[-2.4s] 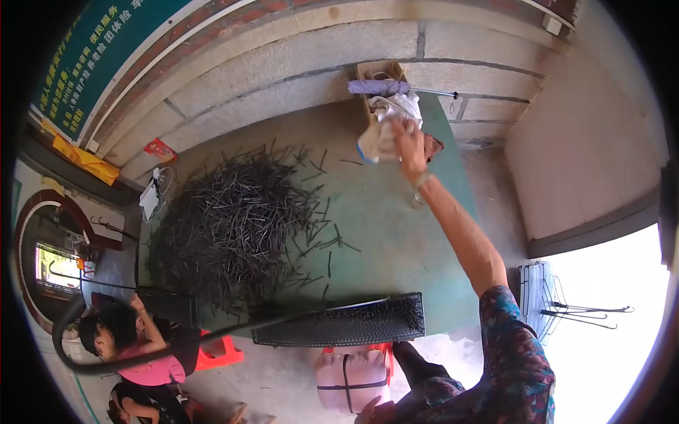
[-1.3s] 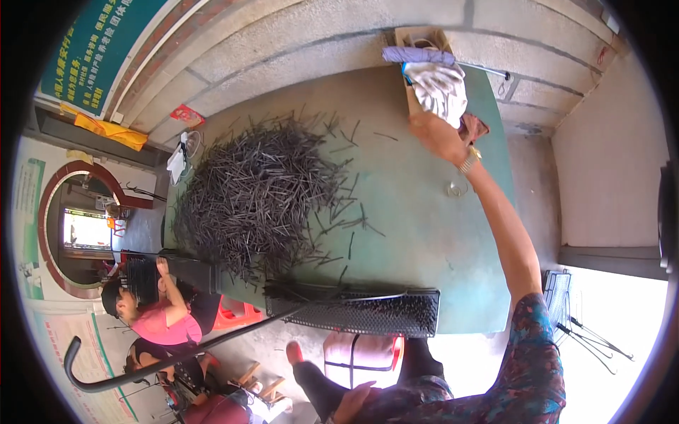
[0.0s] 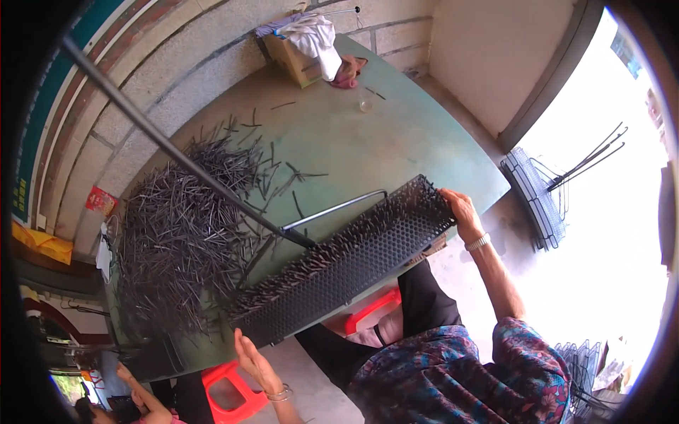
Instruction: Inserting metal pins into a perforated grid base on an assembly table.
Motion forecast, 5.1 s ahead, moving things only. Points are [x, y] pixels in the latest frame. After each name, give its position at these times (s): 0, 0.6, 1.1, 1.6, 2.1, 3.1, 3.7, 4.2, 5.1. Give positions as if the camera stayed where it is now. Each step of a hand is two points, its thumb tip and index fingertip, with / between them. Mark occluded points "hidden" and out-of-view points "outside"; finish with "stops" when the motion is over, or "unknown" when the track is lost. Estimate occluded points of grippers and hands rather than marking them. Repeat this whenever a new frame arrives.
black perforated grid base with hooked rod: [345, 265] [340, 256] [345, 251] [345, 254] [351, 255] [337, 257] stops
left hand: [244, 340]/[238, 330] [234, 328]/[233, 322] [249, 310]/[251, 304] [315, 386]/[354, 366] unknown
right hand: [448, 192]/[437, 196] [437, 186]/[429, 183] [453, 179]/[446, 177] [461, 192]/[453, 189] [457, 193]/[451, 188] [476, 219]/[478, 207] [297, 309]/[297, 308] [228, 237]/[238, 225] [212, 256]/[235, 239]

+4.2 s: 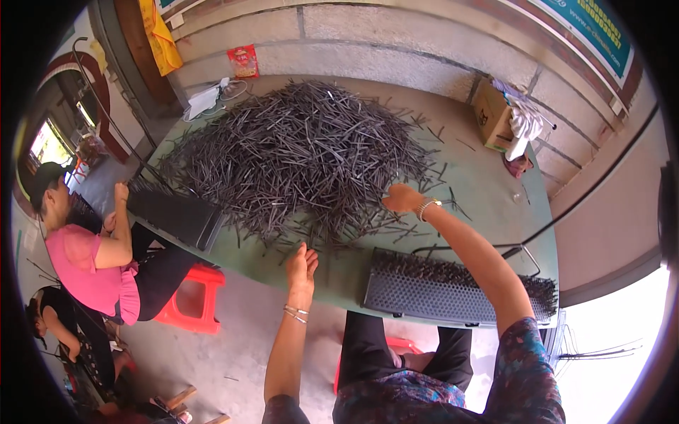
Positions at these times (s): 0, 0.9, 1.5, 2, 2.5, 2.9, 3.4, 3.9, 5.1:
bundle of dark metal pins: hidden [348, 212] [369, 217] [372, 207] [369, 210] [367, 208] [350, 203] [350, 206] [334, 197]
left hand: [302, 242]/[307, 245] [333, 197]/[343, 212] [358, 206]/[361, 211] [358, 185]/[367, 186] [361, 187]/[365, 187] [353, 182]/[363, 186] [314, 180]/[344, 183] [326, 178]/[340, 183] [348, 202]/[346, 198]
right hand: [379, 202]/[391, 200] [342, 201]/[367, 207] [363, 202]/[371, 207] [373, 202]/[375, 194] [370, 202]/[368, 193] [373, 192]/[379, 176] [370, 192]/[369, 209] [370, 198]/[368, 206] [334, 220]/[353, 178]

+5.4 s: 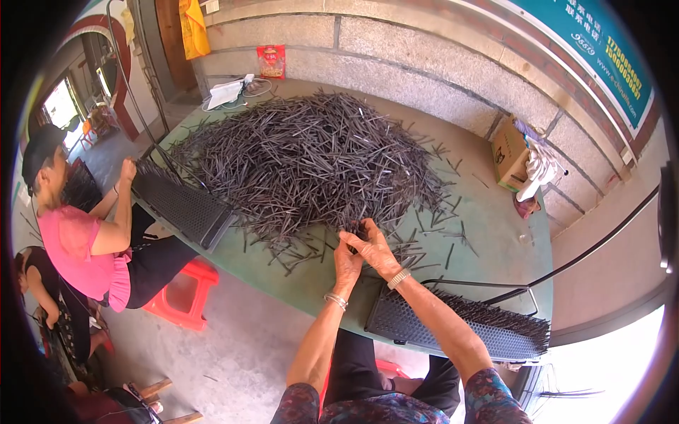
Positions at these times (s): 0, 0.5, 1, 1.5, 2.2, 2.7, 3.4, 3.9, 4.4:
bundle of dark metal pins: [353, 230] [357, 237] [350, 230] [350, 229] [342, 231] [337, 247] [339, 250] [341, 249] [325, 244]
left hand: [365, 245]/[354, 231] [369, 245]/[356, 236] [365, 236]/[363, 242] [357, 222]/[362, 222] [358, 235]/[344, 219] [355, 247]/[337, 230] [353, 246]/[344, 240] [339, 231]/[344, 229] [317, 225]/[316, 225]
right hand: [342, 233]/[353, 224] [361, 201]/[351, 212] [409, 157]/[393, 167] [357, 200]/[352, 205] [342, 201]/[333, 205] [328, 228]/[329, 241] [340, 238]/[341, 234] [357, 227]/[355, 226] [344, 239]/[350, 228]

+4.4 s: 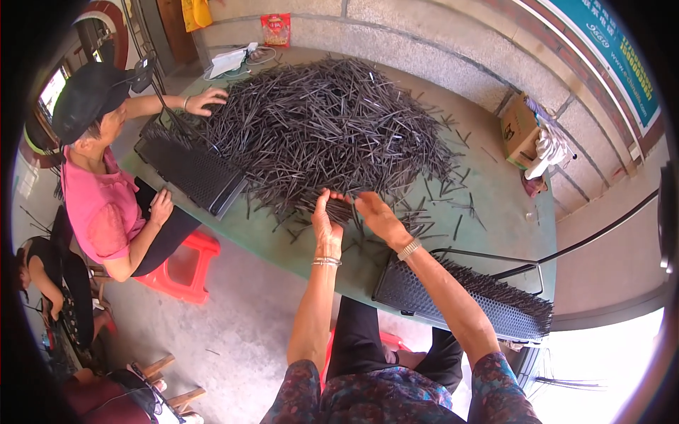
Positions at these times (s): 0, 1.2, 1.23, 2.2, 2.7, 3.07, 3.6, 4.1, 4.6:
bundle of dark metal pins: [334, 210] [325, 224] [323, 223] [311, 245] [375, 312] stops
left hand: [326, 190]/[325, 190] [339, 221]/[326, 214] [338, 220]/[325, 214] [310, 224]/[312, 230] [384, 299]/[387, 296] [390, 308]/[393, 309] [393, 308]/[394, 309] stops
right hand: [354, 205]/[360, 194] [335, 207]/[336, 199] [338, 210]/[340, 203] [379, 209]/[377, 197] [415, 248]/[417, 243] [403, 255]/[407, 251] [400, 284]/[400, 275] [401, 297]/[399, 291] [406, 296]/[404, 293]

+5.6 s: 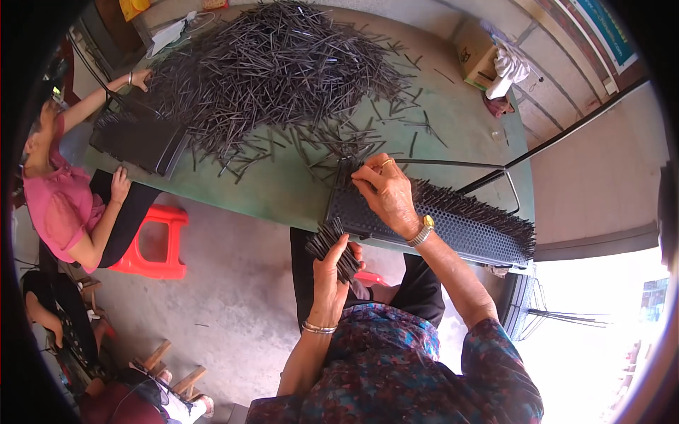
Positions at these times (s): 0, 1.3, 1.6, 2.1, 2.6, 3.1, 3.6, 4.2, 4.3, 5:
bundle of dark metal pins: [333, 250] [341, 250] [340, 252] [341, 256] [345, 254] [345, 255] [347, 255] [353, 256] stops
left hand: [343, 237]/[348, 238] [348, 237]/[354, 235] [350, 241]/[356, 239] [352, 244]/[356, 242] [359, 242]/[360, 243] [357, 243]/[362, 245] [359, 243]/[361, 244] [369, 242]/[371, 238] [369, 240]/[370, 236] [362, 243]/[368, 236]
right hand: [358, 182]/[358, 173] [384, 174]/[386, 170] [383, 176]/[385, 172] [374, 183]/[375, 178] [374, 184]/[376, 179] [371, 187]/[373, 182] [375, 186]/[378, 174] [375, 226]/[374, 224] [377, 224]/[376, 222] [390, 179]/[394, 174]

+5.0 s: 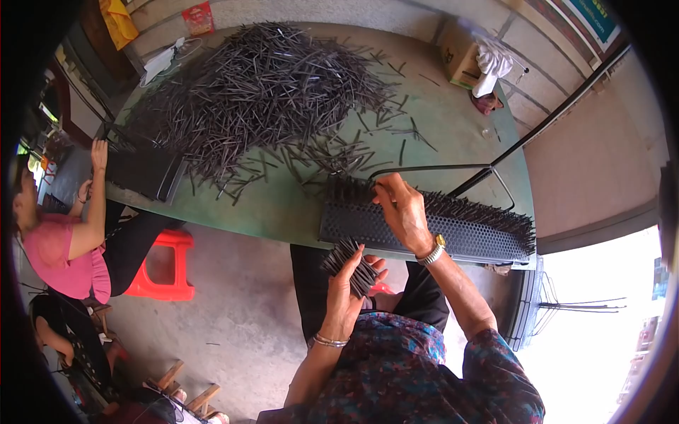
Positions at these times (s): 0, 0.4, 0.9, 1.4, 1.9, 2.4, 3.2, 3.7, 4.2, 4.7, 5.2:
bundle of dark metal pins: [350, 267] [349, 268] [350, 270] [354, 268] [355, 270] [356, 273] [355, 272] [355, 269] [358, 269] [360, 268] [363, 271]
left hand: [357, 253]/[363, 247] [357, 254]/[362, 251] [363, 254]/[367, 251] [369, 254]/[371, 251] [366, 255]/[369, 255] [363, 257]/[369, 254] [367, 257]/[370, 259] [367, 256]/[370, 257] [373, 256]/[375, 257] [372, 256]/[374, 253] [373, 260]/[380, 255]
right hand: [379, 189]/[382, 184] [374, 197]/[374, 190] [366, 245]/[368, 237] [376, 242]/[376, 239] [395, 191]/[397, 190] [393, 197]/[395, 192] [386, 201]/[389, 195] [388, 206]/[389, 200] [379, 233]/[379, 222] [407, 207]/[407, 202] [405, 195]/[407, 189]

